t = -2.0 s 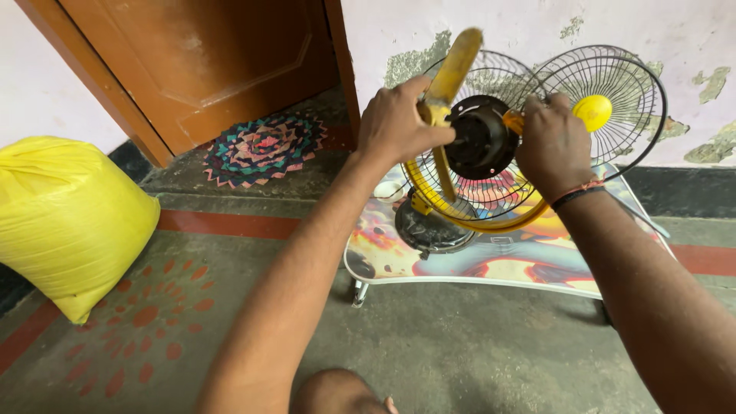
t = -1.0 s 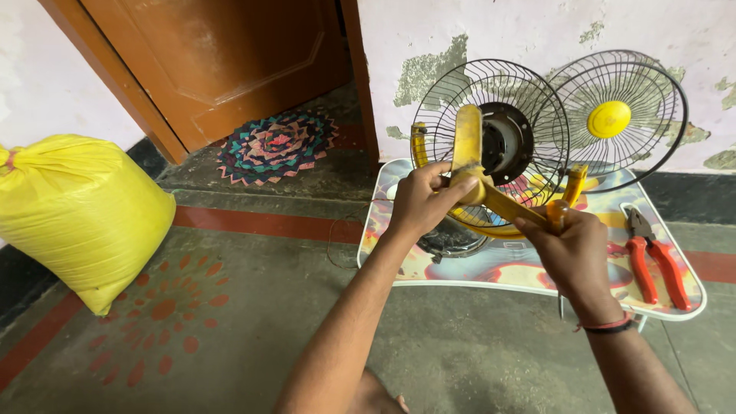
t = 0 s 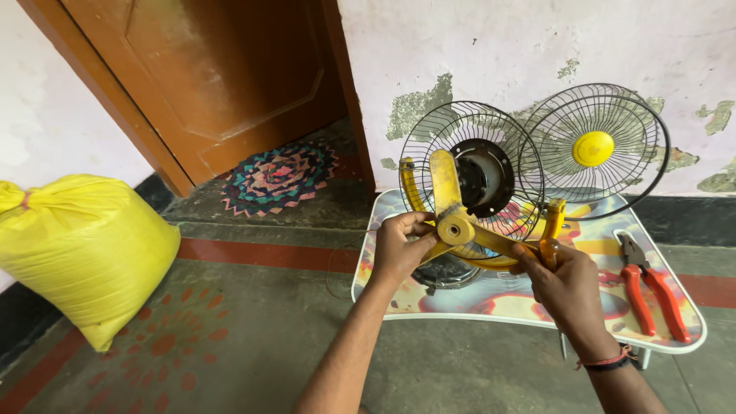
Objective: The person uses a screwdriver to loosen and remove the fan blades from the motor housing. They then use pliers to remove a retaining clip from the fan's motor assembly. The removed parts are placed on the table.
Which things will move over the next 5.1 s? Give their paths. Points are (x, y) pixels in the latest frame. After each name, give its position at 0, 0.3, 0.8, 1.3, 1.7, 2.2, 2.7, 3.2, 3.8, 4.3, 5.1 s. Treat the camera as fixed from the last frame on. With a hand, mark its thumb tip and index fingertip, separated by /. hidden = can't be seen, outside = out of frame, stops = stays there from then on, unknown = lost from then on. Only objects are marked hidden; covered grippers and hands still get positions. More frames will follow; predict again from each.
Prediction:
yellow three-blade fan propeller: (454, 228) (441, 223) (434, 225) (436, 213) (430, 217) (431, 215) (435, 217) (435, 219) (409, 221) (434, 246) (437, 237)
orange-handled screwdriver: (551, 262) (531, 250) (519, 255) (516, 254) (513, 253) (514, 249) (515, 251) (515, 252) (534, 237) (531, 198) (554, 204)
left hand: (434, 236)/(435, 220) (429, 233)/(431, 217) (425, 232)/(416, 211) (414, 225)/(420, 216) (407, 234)/(420, 224) (409, 233)/(424, 223) (412, 232)/(426, 220) (408, 234)/(426, 223) (382, 234)/(400, 226) (400, 249)/(413, 238) (442, 256)/(442, 248)
right hand: (516, 250)/(517, 255) (511, 232)/(495, 254) (503, 235)/(489, 245) (479, 256)/(484, 223) (478, 250)/(479, 234) (480, 250)/(482, 235) (481, 249)/(485, 236) (481, 248)/(484, 236) (515, 217)/(499, 214) (513, 181)/(490, 197) (529, 193)/(508, 199)

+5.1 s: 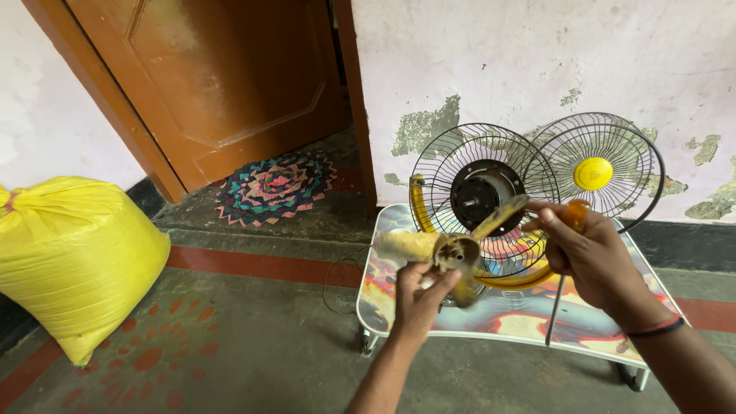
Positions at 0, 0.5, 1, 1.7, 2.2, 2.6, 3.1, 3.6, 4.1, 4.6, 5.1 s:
yellow three-blade fan propeller: (457, 254) (454, 244) (463, 246) (599, 275) (616, 294) (573, 280) (573, 274) (579, 272) (577, 276) (572, 272) (544, 277)
orange-handled screwdriver: (573, 224) (516, 261) (516, 274) (682, 295) (665, 297) (604, 274) (621, 251) (694, 289) (641, 313) (608, 293) (596, 297)
left hand: (459, 273)/(458, 265) (439, 250)/(448, 230) (407, 263)/(412, 256) (525, 306)/(524, 304) (582, 356)/(552, 303) (545, 326)/(542, 306) (553, 322)/(540, 309) (552, 326)/(542, 324) (592, 294)/(589, 288) (577, 301)/(576, 294) (540, 340)/(535, 344)
right hand: (548, 214)/(525, 218) (484, 275)/(479, 270) (489, 276)/(489, 268) (645, 307)/(638, 291) (649, 311)/(655, 300) (597, 291)/(601, 281) (610, 253)/(620, 248) (656, 283)/(659, 262) (638, 320)/(631, 301) (605, 329)/(597, 300) (588, 333)/(578, 312)

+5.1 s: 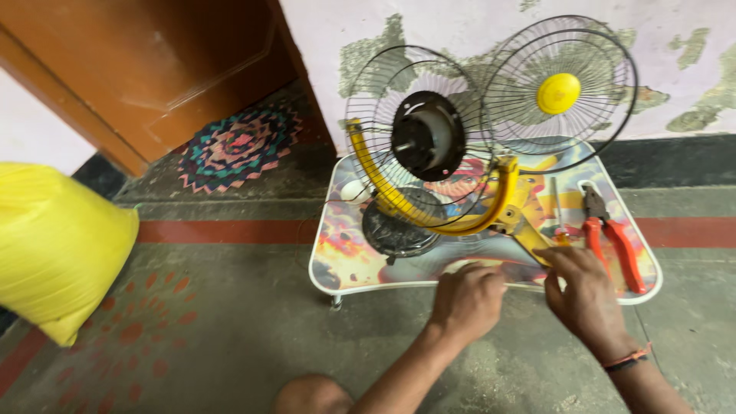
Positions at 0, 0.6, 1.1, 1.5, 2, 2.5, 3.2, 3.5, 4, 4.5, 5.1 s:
small metal screw: hidden hidden hidden hidden hidden hidden hidden hidden (550, 226) (577, 223) (559, 231)
left hand: (500, 284)/(495, 289) (269, 296)/(261, 286) (230, 299)/(221, 292) (252, 309)/(235, 293) (202, 273)/(198, 267) (199, 268)/(187, 256) (238, 269)/(241, 260) (285, 255)/(293, 243) (534, 225)/(535, 217) (567, 223)/(567, 220) (532, 248)/(521, 254)
right hand: (552, 271)/(541, 251) (312, 272)/(300, 262) (253, 289)/(248, 267) (252, 314)/(245, 285) (228, 312)/(199, 275) (220, 320)/(188, 287) (276, 367)/(247, 333) (352, 329)/(346, 308) (554, 250)/(549, 228) (585, 230)/(588, 222) (568, 237)/(573, 229)

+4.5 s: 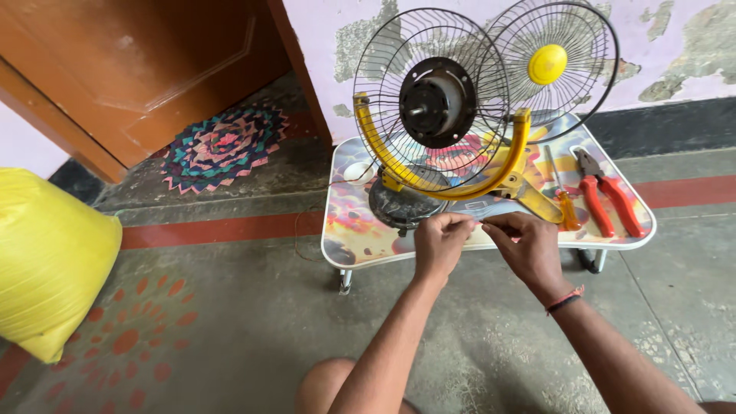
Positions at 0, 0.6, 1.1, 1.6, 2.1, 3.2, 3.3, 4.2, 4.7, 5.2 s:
table fan body with black motor, rear grille and yellow stand: (437, 109) (437, 109) (437, 109) (437, 109) (407, 107) (442, 111) (443, 114) (417, 124) (424, 141) (424, 138)
left hand: (472, 223)/(473, 221) (454, 244)/(447, 249) (462, 253)/(448, 246) (426, 236)/(408, 209) (409, 229)/(409, 212) (529, 189)/(448, 122) (519, 185)/(451, 124) (370, 195)/(344, 148) (353, 194)/(355, 155) (343, 185)/(343, 155)
right hand: (485, 228)/(489, 221) (482, 233)/(486, 227) (484, 230)/(486, 221) (531, 137)/(550, 106) (499, 57)/(497, 44) (495, 191)/(495, 183) (478, 201)/(482, 193) (456, 213)/(473, 185) (454, 216)/(469, 188) (454, 218)/(470, 190)

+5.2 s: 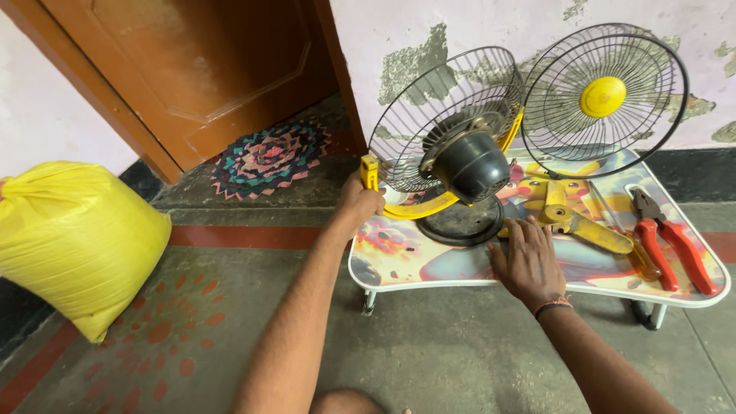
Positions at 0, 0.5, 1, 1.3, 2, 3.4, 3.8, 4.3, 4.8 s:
left hand: (381, 205)/(383, 175) (375, 192)/(378, 155) (425, 110)/(381, 56) (486, 100)/(435, 54) (454, 125)/(443, 85) (448, 101)/(442, 73) (409, 151)/(366, 85) (406, 210)/(366, 110) (403, 209)/(365, 110)
right hand: (492, 246)/(510, 220) (493, 248)/(512, 220) (490, 247)/(510, 219) (490, 248)/(510, 219) (509, 183)/(468, 174) (491, 220)/(487, 214) (569, 137)/(576, 113) (495, 102)/(519, 87) (498, 96)/(522, 100)

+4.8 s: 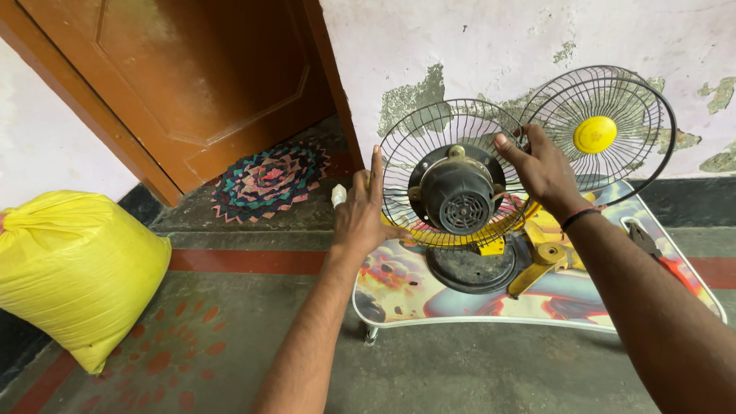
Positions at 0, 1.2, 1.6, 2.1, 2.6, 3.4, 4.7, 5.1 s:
orange-handled screwdriver: (636, 291) (636, 291) (636, 291) (638, 287) outside (571, 224) (625, 276) (629, 280)
left hand: (408, 241)/(372, 149) (415, 244)/(375, 161) (466, 318)/(448, 286) (541, 316)/(529, 290) (522, 301)/(523, 296) (451, 158)/(463, 130) (458, 163)/(466, 148) (459, 162)/(468, 146)
right hand: (499, 138)/(520, 139) (559, 184)/(572, 148) (653, 282)/(660, 265) (621, 304)/(639, 292) outside (605, 268)/(652, 250) (620, 296)/(636, 294) (647, 302)/(679, 276)

